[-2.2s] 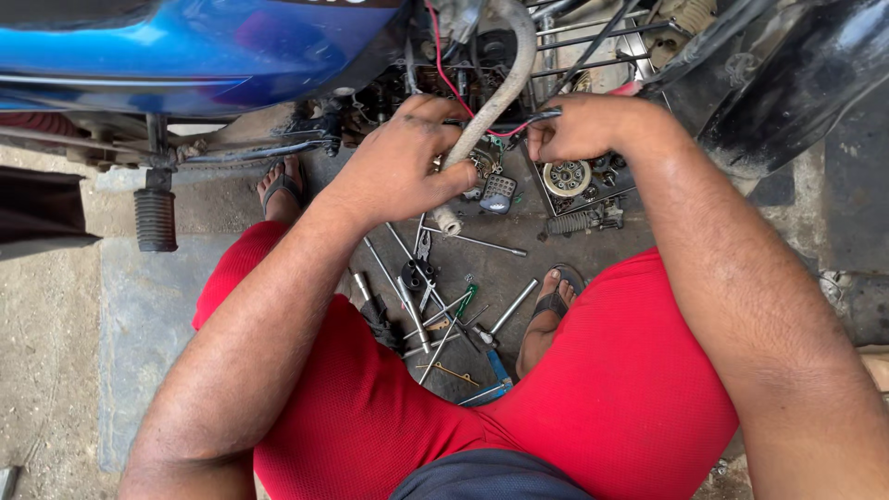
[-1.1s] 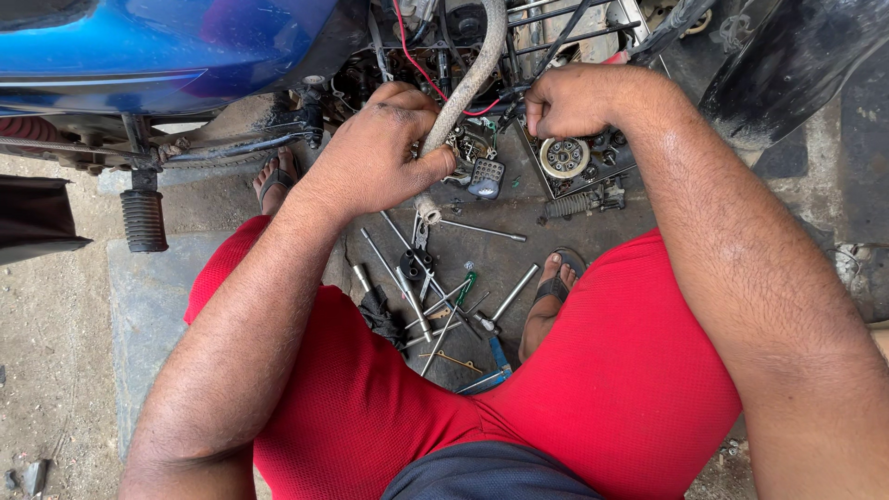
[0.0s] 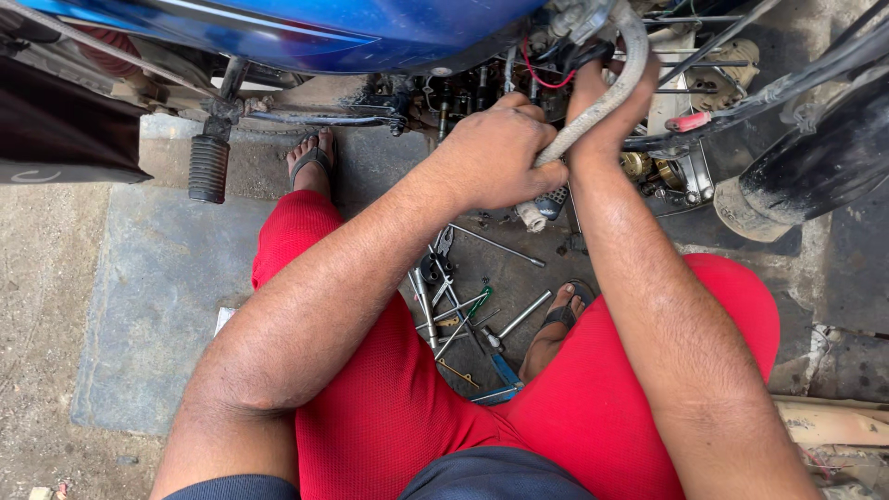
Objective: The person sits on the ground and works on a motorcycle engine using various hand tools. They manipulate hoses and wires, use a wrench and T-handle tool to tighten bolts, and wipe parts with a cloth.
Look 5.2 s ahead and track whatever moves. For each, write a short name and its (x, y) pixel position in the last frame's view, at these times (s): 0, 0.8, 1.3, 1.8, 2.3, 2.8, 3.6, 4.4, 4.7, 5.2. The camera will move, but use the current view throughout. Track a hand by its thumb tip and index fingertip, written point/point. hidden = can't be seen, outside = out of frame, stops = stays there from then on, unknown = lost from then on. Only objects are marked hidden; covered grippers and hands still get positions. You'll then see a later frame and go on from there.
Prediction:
grey braided hose: (620, 90) (614, 83) (597, 82) (596, 76) (590, 65) (585, 71) (606, 71) (599, 75) (595, 79) (587, 85)
red wire with terminal: (535, 75) (503, 54) stops
left hand: (563, 178)/(545, 154) (578, 167)/(552, 149) (554, 152)/(535, 136) (546, 145)/(516, 136) (545, 143)/(522, 137) (538, 148)/(515, 139) (517, 168)/(501, 149) stops
right hand: (593, 53)/(622, 39) (597, 50)/outside outside/(582, 21) (598, 3)/(581, 14) outside/(571, 11) (588, 6)/(574, 19) (558, 42)/(588, 29) (526, 42)/(582, 26) (526, 51)/(580, 23) (520, 48)/(581, 29)

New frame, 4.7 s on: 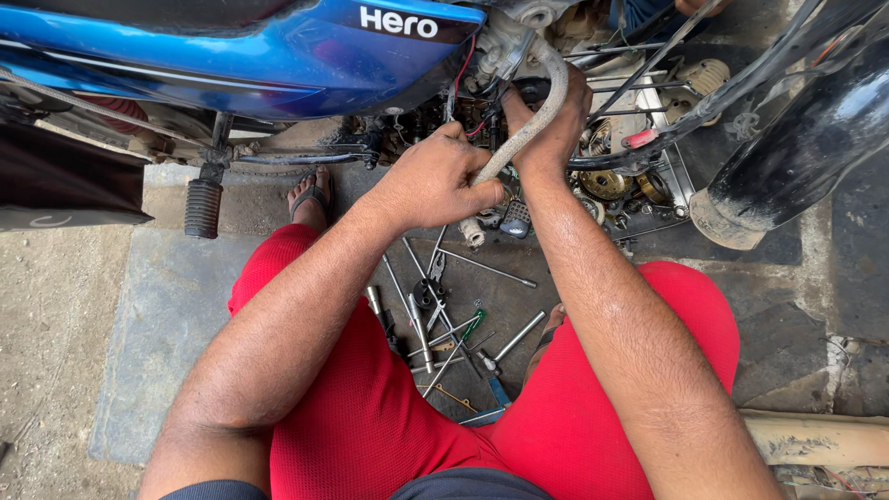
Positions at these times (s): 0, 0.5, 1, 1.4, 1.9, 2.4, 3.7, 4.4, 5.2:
grey braided hose: (540, 119) (538, 123) (542, 122) (548, 123) (552, 128) (534, 160) (570, 120) stops
cylindrical starter motor: hidden (534, 93) (536, 95) (545, 91) (539, 166) (515, 380) (616, 224) stops
left hand: (502, 194)/(482, 181) (506, 195)/(482, 183) (504, 195)/(483, 181) (509, 193)/(487, 180) (522, 189)/(498, 176) (526, 204)/(505, 191) (404, 305)/(400, 293) (363, 310)/(365, 303) (381, 291)/(379, 283)
right hand: (507, 92)/(554, 65) (502, 89)/(556, 69) (506, 94)/(559, 74) (533, 106)/(572, 104) (553, 185)/(533, 170) (531, 404)/(509, 390) (487, 296)/(480, 286) (431, 271)/(424, 259) (481, 326)/(471, 305)

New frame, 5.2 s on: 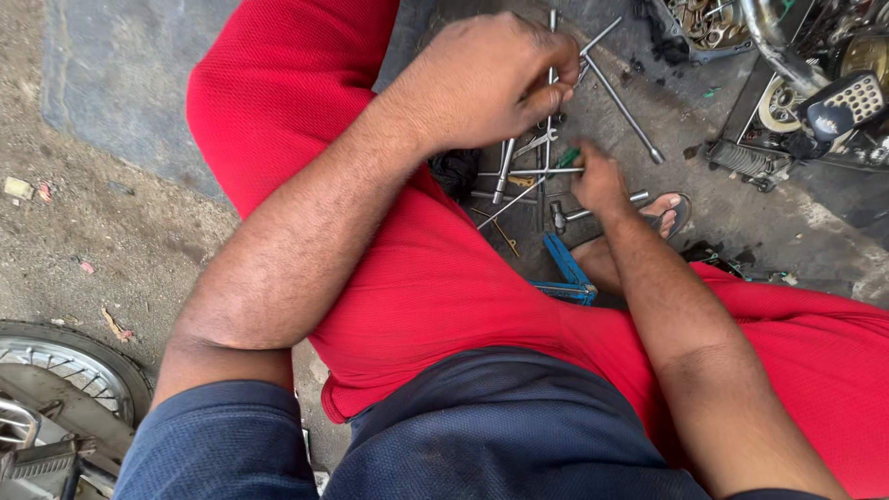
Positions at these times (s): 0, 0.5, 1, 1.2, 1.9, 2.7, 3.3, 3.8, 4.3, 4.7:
left hand: (563, 96)/(561, 79) (534, 52)/(532, 43) outside outside outside outside outside unknown
right hand: (574, 169)/(574, 137) (534, 176)/(531, 170) (492, 50)/(480, 31) (494, 28)/(483, 4) outside outside outside (620, 16)/(609, 22) (579, 127)/(582, 121) (538, 63)/(554, 84)

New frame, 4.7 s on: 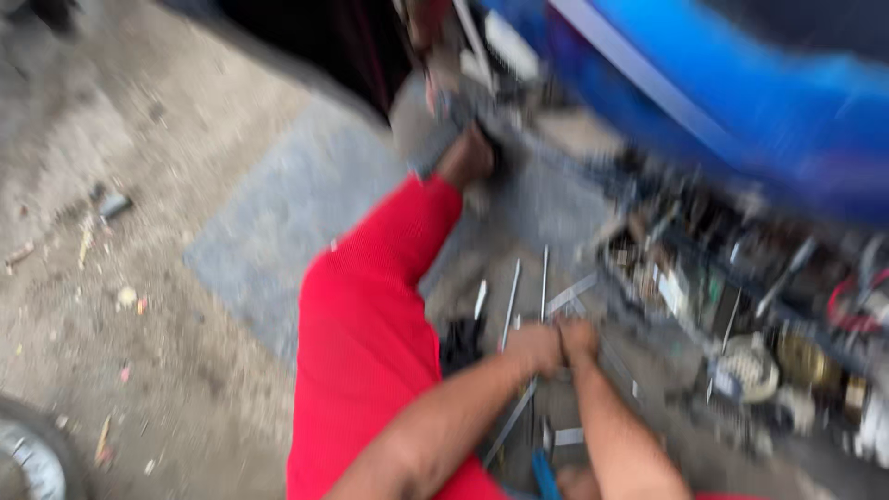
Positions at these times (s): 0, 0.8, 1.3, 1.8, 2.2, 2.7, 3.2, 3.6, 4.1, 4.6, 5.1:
steel pliers: (558, 331) (552, 348) (617, 358) (681, 340) (682, 295) (678, 294) (689, 291) (706, 297) (722, 304) (734, 318) (734, 309)
left hand: (557, 371)/(551, 354) (551, 345)/(547, 339) (608, 423)/(590, 383) (656, 385)/(666, 361) (674, 355)/(664, 309) (672, 343)/(643, 291) (672, 314)/(672, 355) (683, 319)/(684, 359) (703, 336)/(701, 373) (727, 358)/(722, 388) (735, 342)/(731, 383)
right hand: (545, 305)/(558, 322) (558, 315)/(564, 322) (623, 329)/(628, 295) (654, 332)/(644, 336) (658, 287)/(640, 294) (673, 267)/(659, 280) (704, 262)/(677, 272) (693, 266)/(685, 262) (767, 259)/(749, 259) (724, 264)/(718, 248) (768, 261)/(743, 250)

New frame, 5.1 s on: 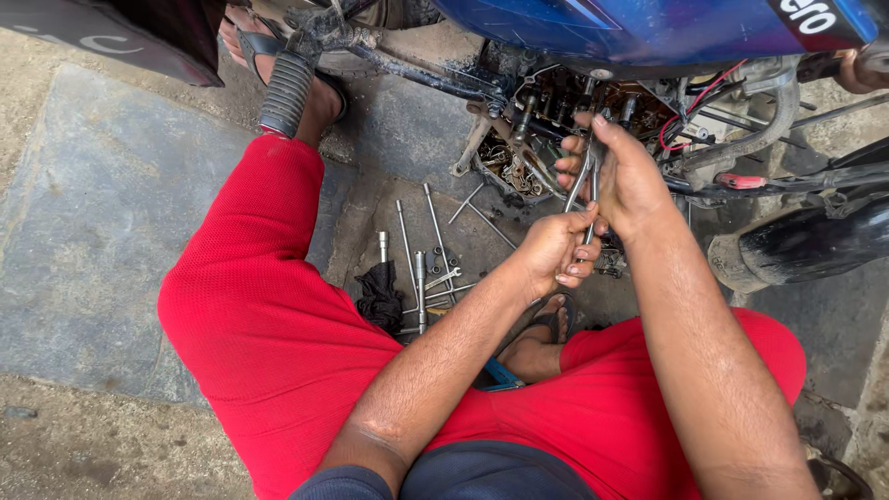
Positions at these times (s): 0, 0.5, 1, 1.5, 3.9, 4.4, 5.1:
steel pliers: (586, 174) (570, 180) (561, 159) (502, 191) hidden hidden hidden
steel ball-peen hammer: (508, 318) (508, 318) hidden hidden (507, 302) (730, 155) (702, 115)
left hand: (594, 200)/(599, 232) (572, 181)/(587, 208) (557, 172)/(575, 184) (504, 204)/(502, 204) (609, 113)/(609, 137) (596, 66)/(609, 88) (591, 73)/(602, 90)
right hand: (600, 125)/(579, 122) (587, 145)/(573, 147) (584, 108)/(587, 82) (579, 98)/(577, 80) (483, 331)/(458, 319) (878, 141)/(759, 170) (799, 93)/(712, 134)

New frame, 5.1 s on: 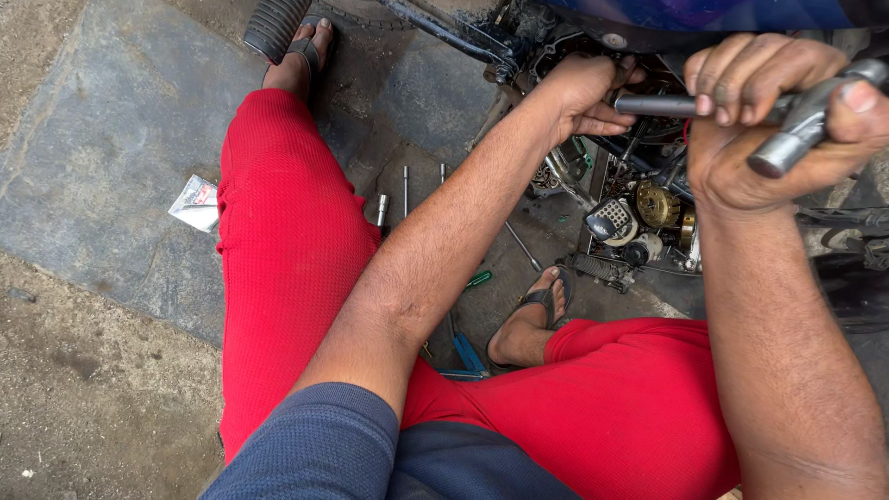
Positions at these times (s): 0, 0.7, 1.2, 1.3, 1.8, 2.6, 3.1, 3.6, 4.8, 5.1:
steel ball-peen hammer: (736, 107) (658, 115) (601, 124) (588, 121) (530, 92) hidden hidden (474, 283) (502, 303) (502, 303)
left hand: (634, 54)/(644, 78) (617, 62)/(637, 67) (602, 68)/(623, 73) (595, 72)/(619, 79) (617, 61)/(630, 71) (655, 88)/(667, 106) (507, 140)/(483, 124) (486, 170)/(474, 150) (570, 108)/(564, 90) (580, 117)/(574, 105)
right hand: (854, 90)/(746, 132) (625, 102)/(641, 93) (540, 98)/(594, 103) (533, 84)/(573, 88) (393, 122)/(427, 104) (544, 270)/(584, 267) (496, 289)/(505, 285) (418, 246)/(424, 236) (575, 108)/(573, 81) (589, 92)/(585, 69)

